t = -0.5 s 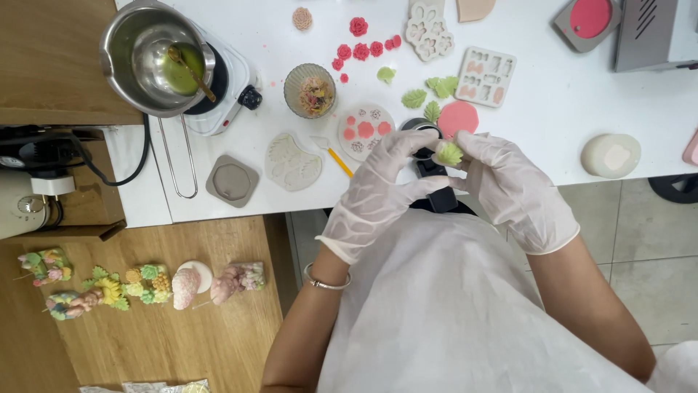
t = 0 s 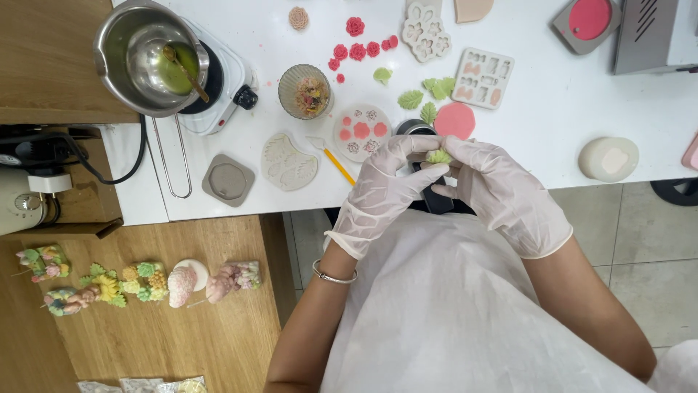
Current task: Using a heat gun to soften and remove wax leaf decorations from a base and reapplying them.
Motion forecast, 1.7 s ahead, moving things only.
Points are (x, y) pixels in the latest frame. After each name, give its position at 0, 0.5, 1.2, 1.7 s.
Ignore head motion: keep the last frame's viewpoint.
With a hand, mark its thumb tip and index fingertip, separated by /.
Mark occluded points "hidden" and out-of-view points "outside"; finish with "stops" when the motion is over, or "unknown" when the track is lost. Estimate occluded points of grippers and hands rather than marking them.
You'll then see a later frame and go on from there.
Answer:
light green wax leaf: (438, 157) (388, 130) (397, 110) (425, 104)
black heat gun: (426, 170) (424, 163) (486, 176) (481, 155)
left hand: (444, 170)/(441, 143) (378, 132)/(386, 128) (372, 100)/(391, 103) (409, 99)/(425, 99)
right hand: (453, 138)/(430, 143) (430, 173)/(455, 150) (495, 201)/(444, 188) (492, 162)/(457, 164)

